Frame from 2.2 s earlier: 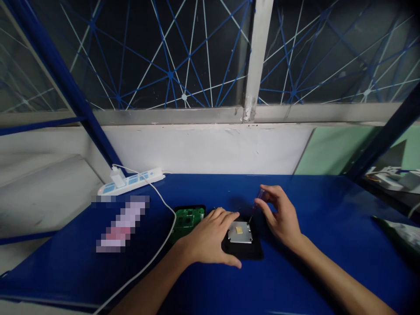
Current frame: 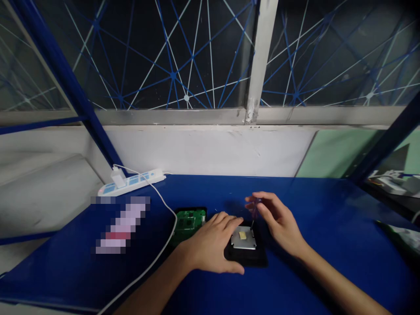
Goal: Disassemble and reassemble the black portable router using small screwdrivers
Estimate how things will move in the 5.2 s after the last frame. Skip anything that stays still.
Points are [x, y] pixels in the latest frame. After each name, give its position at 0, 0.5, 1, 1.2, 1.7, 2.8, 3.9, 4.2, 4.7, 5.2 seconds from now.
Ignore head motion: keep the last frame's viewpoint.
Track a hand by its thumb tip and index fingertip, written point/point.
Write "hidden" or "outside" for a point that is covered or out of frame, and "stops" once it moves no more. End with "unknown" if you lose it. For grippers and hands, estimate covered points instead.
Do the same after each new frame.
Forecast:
left hand: [245, 276]/[245, 222] [245, 276]/[245, 221] [245, 277]/[245, 223] [246, 277]/[245, 223] [245, 278]/[246, 229] stops

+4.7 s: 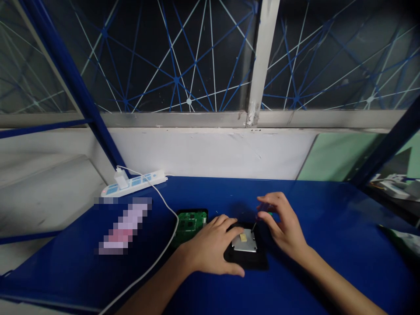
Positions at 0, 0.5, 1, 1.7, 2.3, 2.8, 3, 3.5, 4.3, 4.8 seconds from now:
small screwdriver with red and clear handle: [259, 214] [259, 214] [258, 214] [258, 214] [259, 215] [260, 214] [259, 214] [261, 211] [249, 212] [257, 223]
left hand: [246, 280]/[248, 232] [246, 280]/[248, 232] [246, 280]/[247, 232] [246, 278]/[247, 232] [246, 278]/[247, 232] [246, 278]/[247, 232] [246, 279]/[246, 232] [244, 244]/[237, 218] [227, 217]/[227, 218] [227, 213]/[227, 211]
right hand: [261, 210]/[258, 200] [262, 210]/[258, 199] [264, 208]/[259, 196] [258, 210]/[255, 198] [261, 213]/[258, 203] [267, 209]/[257, 198] [262, 208]/[257, 194] [271, 207]/[267, 198] [260, 212]/[260, 207] [261, 213]/[258, 204]

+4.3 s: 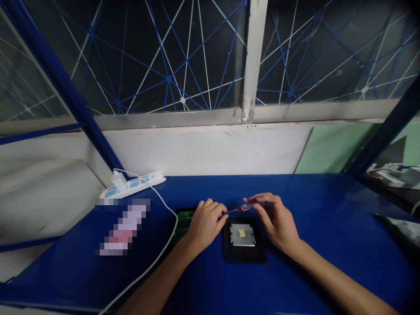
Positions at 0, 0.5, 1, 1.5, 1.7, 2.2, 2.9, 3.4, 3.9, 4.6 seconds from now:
small screwdriver with red and clear handle: [247, 207] [254, 218] [256, 223] stops
left hand: [226, 214]/[226, 215] [225, 210]/[225, 207] [242, 248]/[240, 222] [245, 274]/[243, 223] stops
right hand: [257, 206]/[257, 202] [258, 208]/[255, 199] [258, 209]/[252, 200] [258, 210]/[252, 200] [260, 210]/[251, 198] [256, 212]/[255, 207] [256, 212]/[255, 209] [254, 214]/[252, 209] [254, 212]/[253, 209] [257, 210]/[254, 204]

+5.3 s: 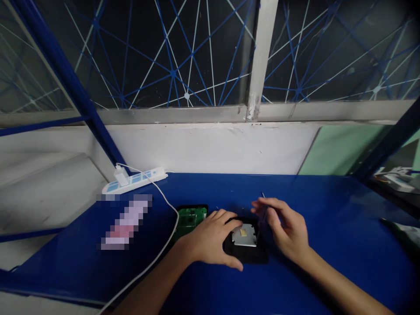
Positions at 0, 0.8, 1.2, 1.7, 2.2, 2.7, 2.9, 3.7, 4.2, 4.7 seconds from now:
small screwdriver with red and clear handle: [261, 220] [261, 221] [259, 221] [260, 222] [261, 223] [262, 221] [262, 221] [262, 222] [261, 222] [256, 206]
left hand: [244, 272]/[245, 225] [244, 273]/[245, 226] [244, 273]/[245, 225] [244, 273]/[244, 225] [244, 274]/[246, 226] [245, 273]/[246, 225] [245, 273]/[246, 225] [244, 273]/[245, 225] [243, 272]/[245, 225] [244, 249]/[240, 215]
right hand: [268, 211]/[259, 201] [267, 211]/[261, 199] [261, 211]/[258, 200] [259, 213]/[258, 206] [260, 214]/[256, 207] [267, 210]/[259, 199] [267, 211]/[259, 205] [267, 209]/[259, 199] [263, 209]/[258, 196] [265, 202]/[267, 196]

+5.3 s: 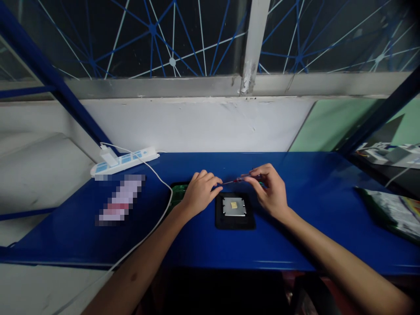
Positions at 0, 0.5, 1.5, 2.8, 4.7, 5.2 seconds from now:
small screwdriver with red and clear handle: [240, 179] [242, 179] [231, 186] [227, 192] stops
left hand: [221, 187]/[221, 185] [219, 186]/[219, 187] [232, 220]/[230, 193] [233, 238]/[232, 198] [233, 238]/[234, 198] [233, 237]/[235, 199]
right hand: [247, 179]/[252, 176] [249, 179]/[253, 174] [233, 175]/[231, 164] [227, 184]/[225, 172] [225, 186]/[223, 178] [227, 185]/[221, 172]

